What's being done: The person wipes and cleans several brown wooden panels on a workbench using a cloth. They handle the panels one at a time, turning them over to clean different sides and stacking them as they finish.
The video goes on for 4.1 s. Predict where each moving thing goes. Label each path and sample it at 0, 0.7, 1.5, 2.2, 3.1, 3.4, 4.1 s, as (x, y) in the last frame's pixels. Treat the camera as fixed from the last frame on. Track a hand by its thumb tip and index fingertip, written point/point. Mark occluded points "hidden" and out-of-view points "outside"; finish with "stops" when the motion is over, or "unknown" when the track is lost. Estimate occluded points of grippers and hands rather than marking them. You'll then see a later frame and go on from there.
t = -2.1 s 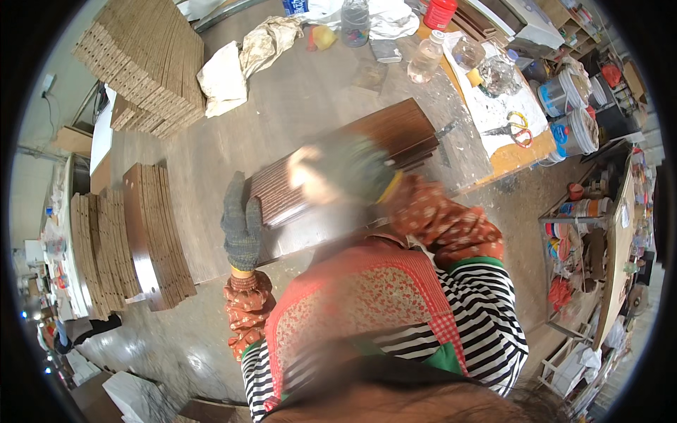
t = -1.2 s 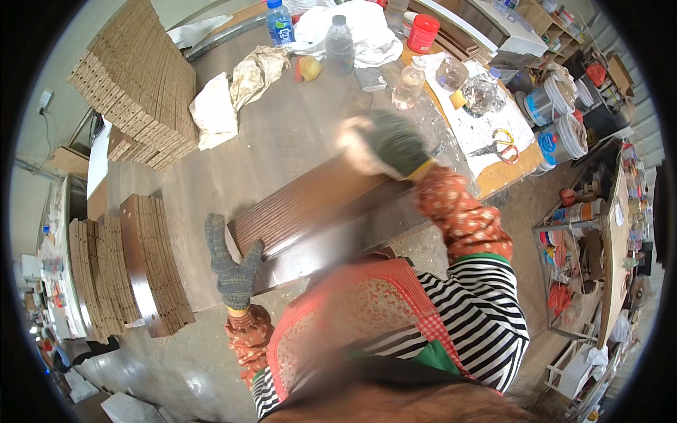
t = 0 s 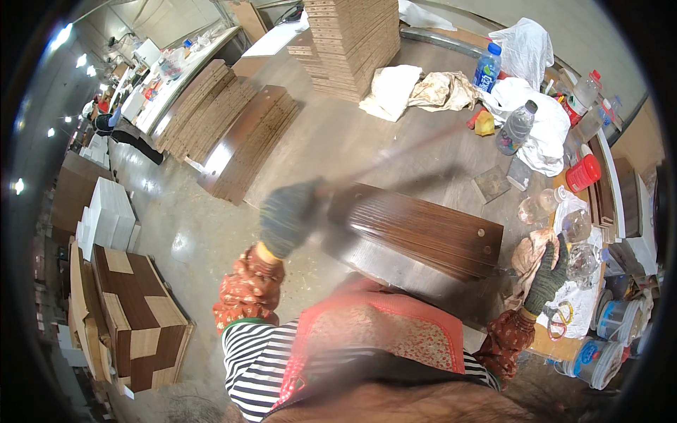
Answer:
stained beige cloth: (529, 259) (497, 275) (459, 229) (515, 243) (520, 245) (390, 225) (278, 186)
brown wooden panel: (386, 160) (244, 133) (248, 125) (241, 132) stops
brown wooden panel: (425, 225) (425, 225) (425, 225) (436, 236) (450, 248) (441, 242) (406, 231)
left hand: (324, 199)/(321, 181) (222, 145)/(220, 144) (242, 157)/(240, 124) (353, 236)/(371, 182) (388, 267)/(394, 206) (406, 253)/(399, 207) (299, 191)/(287, 179)
right hand: (549, 246)/(558, 239) (521, 265)/(534, 257) (488, 223)/(499, 210) (510, 244)/(517, 241) (488, 255)/(508, 229) (458, 253)/(472, 223) (453, 236)/(459, 217)

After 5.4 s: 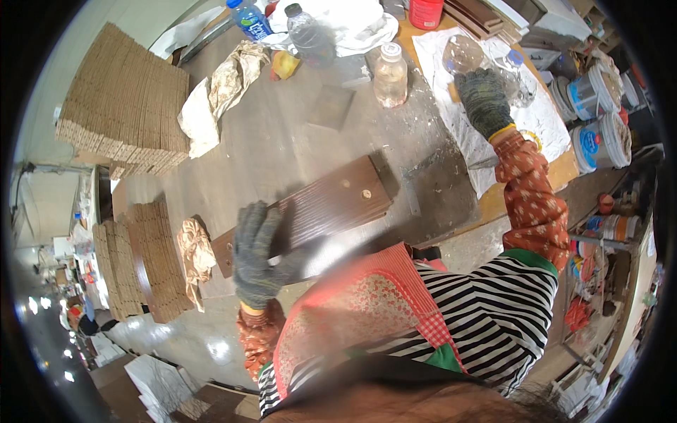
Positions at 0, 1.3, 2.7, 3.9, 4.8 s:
brown wooden panel: (307, 209) (308, 210) (303, 214) (290, 230) (286, 221)
small yellow sponge: (455, 92) (385, 198) (380, 148) (229, 272) (380, 195)
left hand: (296, 248)/(271, 210) (329, 232)/(303, 181) (294, 248)/(267, 228) (305, 248)/(289, 245) (260, 284)/(237, 281)
right hand: (460, 94)/(457, 82) (390, 212)/(385, 168) (386, 165)/(376, 128) (236, 264)/(228, 262) (395, 205)/(371, 191)

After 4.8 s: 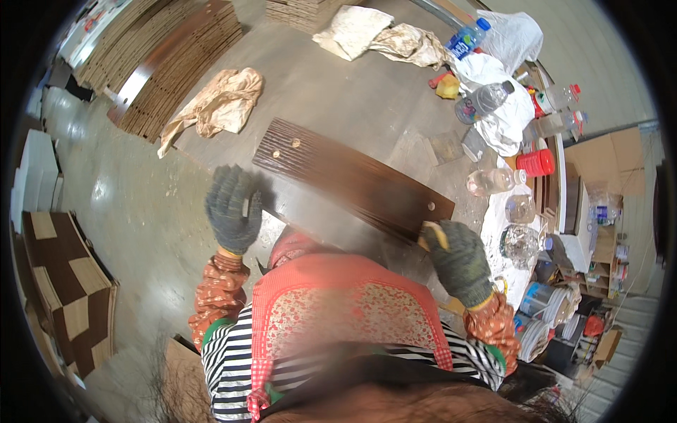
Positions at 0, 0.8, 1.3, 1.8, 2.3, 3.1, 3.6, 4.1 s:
brown wooden panel: (354, 178) (364, 187) (363, 179) (358, 177) (362, 172) (376, 179) (370, 185) (370, 185)
small yellow sponge: (434, 235) (475, 249) (474, 211) (468, 237) (474, 235) stops
small brown scraper strip: hidden hidden hidden hidden hidden hidden (540, 264) (478, 272)
left hand: (257, 194)/(249, 171) (319, 200)/(343, 164) (350, 211)/(382, 162) (347, 207)/(378, 161) (347, 205)/(381, 158) (405, 212)/(440, 177) (479, 281)/(499, 272) (471, 279)/(479, 266)
right hand: (428, 248)/(428, 226) (466, 254)/(485, 238) (454, 217)/(469, 201) (451, 238)/(459, 223) (458, 232)/(477, 224) (522, 262)/(522, 259) (543, 275)/(544, 270) (485, 277)/(488, 268)

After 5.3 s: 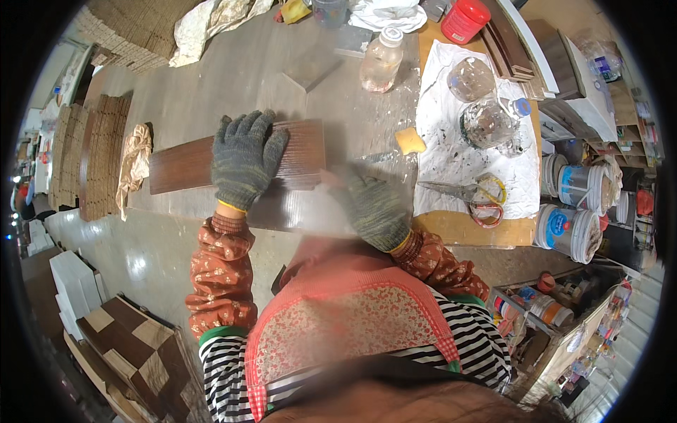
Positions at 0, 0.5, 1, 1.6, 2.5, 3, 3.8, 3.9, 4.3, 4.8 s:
right hand: (332, 192)/(340, 173) (341, 193)/(341, 176) (341, 197)/(339, 180) (346, 197)/(332, 179) (346, 181)/(330, 176) (347, 181)/(346, 180) (341, 188)/(351, 179) (342, 190)/(349, 177) (346, 193)/(347, 167) (340, 194)/(341, 169)

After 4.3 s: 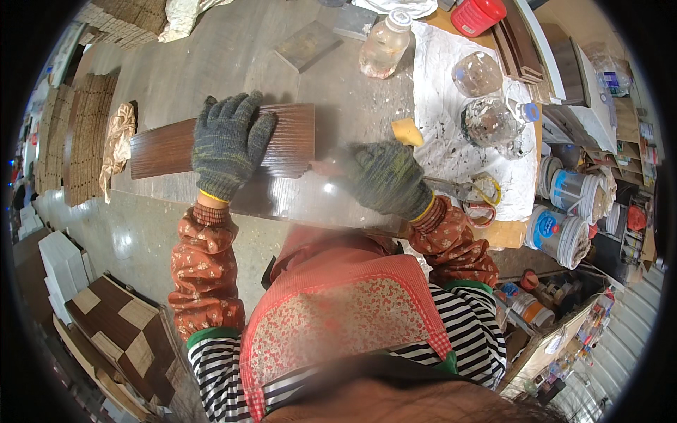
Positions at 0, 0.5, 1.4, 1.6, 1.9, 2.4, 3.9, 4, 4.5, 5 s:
small yellow sponge: (406, 132) (406, 132) (406, 132) (406, 132) (406, 132) (406, 132) (395, 129) (376, 121) (326, 138) (339, 146)
right hand: (335, 183)/(339, 156) (329, 184)/(331, 158) (341, 176)/(331, 160) (332, 183)/(331, 161) (329, 188)/(328, 165) (325, 186)/(314, 169) (386, 140)/(391, 110) (374, 137)/(375, 105) (328, 157)/(319, 135) (330, 159)/(327, 135)

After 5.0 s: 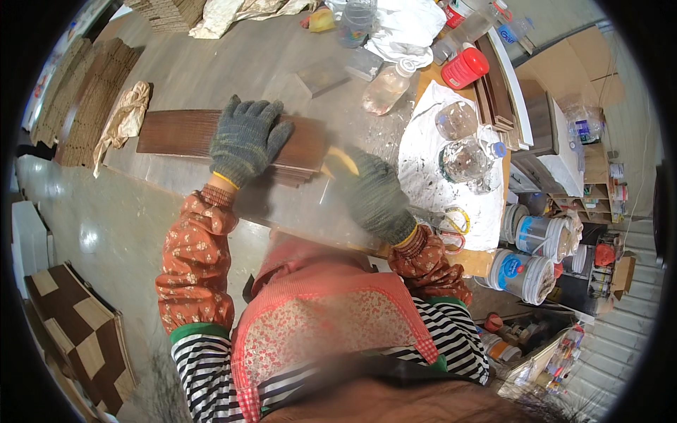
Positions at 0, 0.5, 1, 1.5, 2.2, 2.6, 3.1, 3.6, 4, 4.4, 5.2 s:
small yellow sponge: (340, 162) (334, 160) (373, 163) (417, 178) stops
small brown scraper strip: hidden hidden hidden hidden hidden (436, 191) (325, 174) (322, 177) stops
left hand: (285, 128)/(276, 105) (291, 125)/(279, 104) (287, 127)/(276, 108) (269, 125)/(265, 104) (270, 123)/(264, 103) (277, 125)/(270, 104) (282, 127)/(272, 105) stops
right hand: (331, 172)/(331, 152) (330, 175)/(330, 152) (363, 176)/(367, 153) (455, 188)/(470, 182) (482, 169)/(482, 172) (448, 195)/(450, 179) (346, 177)/(337, 184) (325, 187)/(322, 174) (331, 198)/(321, 182) (333, 201)/(324, 178) (330, 195)/(334, 179)

